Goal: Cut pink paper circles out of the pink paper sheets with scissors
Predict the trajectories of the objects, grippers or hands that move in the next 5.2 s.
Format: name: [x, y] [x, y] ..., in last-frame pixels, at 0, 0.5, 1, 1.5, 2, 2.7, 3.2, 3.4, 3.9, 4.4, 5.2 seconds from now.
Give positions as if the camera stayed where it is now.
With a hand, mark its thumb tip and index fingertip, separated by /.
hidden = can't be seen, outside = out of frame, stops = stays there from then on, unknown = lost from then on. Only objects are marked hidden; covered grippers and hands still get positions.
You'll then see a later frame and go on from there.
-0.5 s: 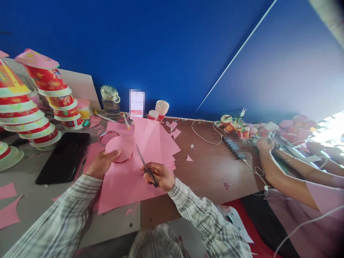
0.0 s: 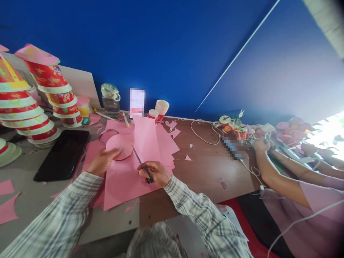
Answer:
black-handled scissors: [142, 165] [140, 159] [140, 158] [140, 157] [140, 157] [139, 157] stops
right hand: [139, 173]/[139, 171] [135, 164]/[134, 163] [134, 162]/[135, 161] [135, 163]/[136, 161] [135, 163]/[136, 161] [135, 163]/[136, 161] [134, 163]/[135, 161] stops

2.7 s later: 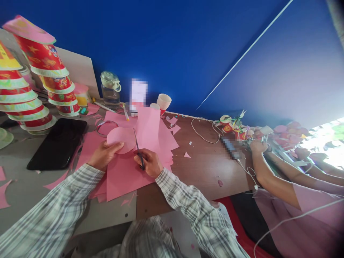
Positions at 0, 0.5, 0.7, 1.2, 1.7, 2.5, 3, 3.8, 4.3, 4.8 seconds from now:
pink paper circle: [120, 140] [119, 140] [119, 140] [118, 139] [118, 139] [116, 140] [114, 140] stops
left hand: [125, 144]/[126, 143] [123, 143]/[125, 142] [123, 143]/[124, 142] [122, 143]/[123, 141] [121, 142]/[123, 140] [119, 143]/[122, 140] [116, 143]/[119, 139] [116, 143]/[118, 140] [117, 145]/[118, 143] [116, 145]/[116, 145]

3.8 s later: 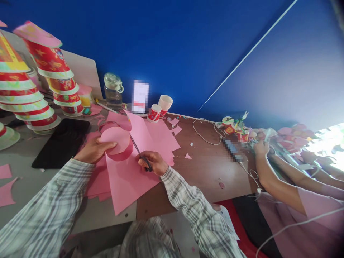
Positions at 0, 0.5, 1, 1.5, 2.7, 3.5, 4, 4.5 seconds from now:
black-handled scissors: [140, 154] [140, 153] [137, 148] [137, 149] [136, 147] [135, 148] [137, 147] [139, 144]
left hand: [118, 144]/[119, 140] [118, 145]/[120, 144] [117, 145]/[118, 145] [118, 146]/[116, 146] [117, 145]/[119, 142] [113, 146]/[116, 143] [112, 147]/[106, 150] [110, 135]/[118, 134]
right hand: [138, 161]/[136, 159] [137, 160]/[136, 157] [132, 154]/[132, 152] [133, 154]/[133, 152] [132, 154]/[132, 153] [132, 157]/[132, 154] [134, 155]/[134, 152] [136, 150]/[135, 147]

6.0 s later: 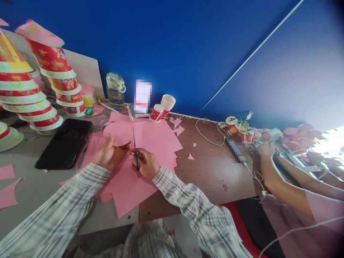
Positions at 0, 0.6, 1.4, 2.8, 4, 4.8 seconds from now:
black-handled scissors: [135, 150] [136, 149] [136, 148] [136, 148] [148, 144] [144, 145]
pink paper circle: [118, 135] [120, 135] [120, 135] [120, 134] [91, 127] [119, 136]
left hand: [109, 132]/[122, 131] [113, 134]/[127, 131] [113, 134]/[126, 131] [112, 134]/[127, 132] [83, 126]/[90, 119] [109, 131]/[118, 129]
right hand: [130, 157]/[131, 151] [131, 154]/[132, 152] [131, 153]/[132, 151] [131, 152]/[132, 151] [144, 152]/[150, 148] [129, 116]/[132, 112]

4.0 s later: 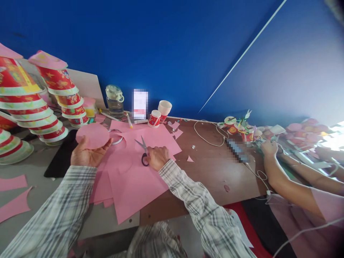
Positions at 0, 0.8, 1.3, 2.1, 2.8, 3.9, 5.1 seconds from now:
pink paper circle: [93, 136] [119, 144] [120, 144] [125, 146] [126, 146] [128, 147] [129, 145]
white pen with yellow end: [130, 122] [127, 118] [131, 123] [145, 139] [149, 135] [137, 153] [135, 155]
left hand: [86, 136]/[93, 130] [110, 139]/[118, 136] [111, 140]/[120, 137] [117, 142]/[125, 139] [120, 143]/[128, 141] [125, 148]/[124, 147] [124, 148]/[126, 146]
right hand: [144, 157]/[149, 153] [128, 123]/[131, 120] unknown

